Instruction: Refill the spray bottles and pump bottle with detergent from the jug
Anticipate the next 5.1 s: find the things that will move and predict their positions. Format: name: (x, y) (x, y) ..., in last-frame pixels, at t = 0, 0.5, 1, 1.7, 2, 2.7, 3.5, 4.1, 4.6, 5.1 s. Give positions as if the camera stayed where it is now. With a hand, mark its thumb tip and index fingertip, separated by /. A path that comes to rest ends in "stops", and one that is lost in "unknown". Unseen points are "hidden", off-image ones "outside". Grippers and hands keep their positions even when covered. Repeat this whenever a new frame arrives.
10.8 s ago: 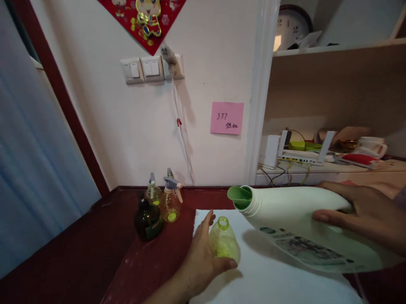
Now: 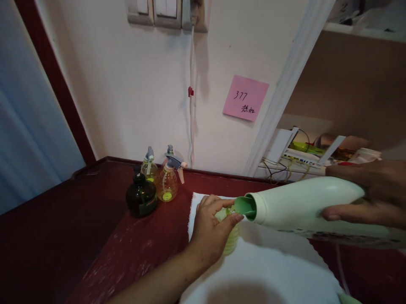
white detergent jug with green spout: hidden hidden (315, 212) (315, 200) (277, 183) (253, 189) stops
yellow-green ribbed spray bottle: (228, 232) (229, 233) (229, 233) (234, 229) (234, 229) (236, 229) (233, 227) (227, 224) (255, 252) (263, 268)
grey and green spray head with tube: (348, 299) (348, 299) (348, 299) (348, 299) (348, 299) (348, 299) (348, 299) outside outside outside
left hand: (241, 214)/(239, 205) (240, 213)/(239, 204) (239, 212)/(239, 203) (237, 207)/(231, 199) (236, 207)/(229, 197) (237, 208)/(231, 199) (244, 219)/(225, 193) (244, 223)/(221, 199) (273, 264)/(247, 219) (280, 298)/(263, 239)

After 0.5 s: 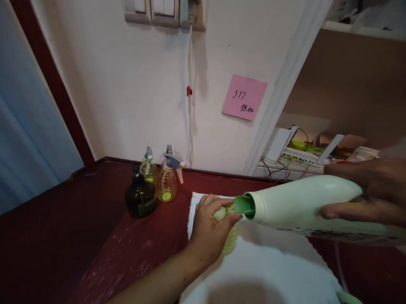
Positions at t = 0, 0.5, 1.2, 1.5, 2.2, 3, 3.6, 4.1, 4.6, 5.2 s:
white detergent jug with green spout: hidden (313, 211) (314, 199) (276, 182) (252, 189) stops
yellow-green ribbed spray bottle: (228, 232) (229, 232) (234, 228) (233, 228) (235, 229) (232, 227) (226, 224) (254, 251) (262, 267) (259, 268)
grey and green spray head with tube: (348, 298) (348, 298) (348, 298) (348, 298) (348, 298) (348, 298) outside outside outside (288, 233)
left hand: (239, 213)/(238, 203) (238, 211)/(238, 202) (236, 207)/(230, 199) (235, 207)/(228, 197) (236, 207)/(230, 198) (243, 218)/(225, 192) (243, 223)/(220, 198) (272, 263)/(247, 218) (279, 296)/(262, 238) (275, 303)/(264, 243)

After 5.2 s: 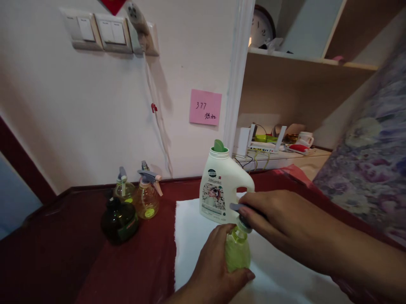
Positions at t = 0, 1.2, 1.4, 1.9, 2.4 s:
yellow-green ribbed spray bottle: (237, 253) (234, 255) (233, 254) (237, 262) (239, 261)
grey and green spray head with tube: (244, 215) (232, 227) (230, 226) (230, 224) (229, 219)
left hand: (251, 276)/(239, 230) (248, 250)/(242, 230) (250, 243)/(243, 231) (243, 237)/(248, 234) (253, 235)/(239, 220)
right hand: (240, 207)/(250, 224) (242, 227)/(244, 234) (242, 230)/(243, 237) (241, 228)/(240, 236) (235, 225)/(234, 230)

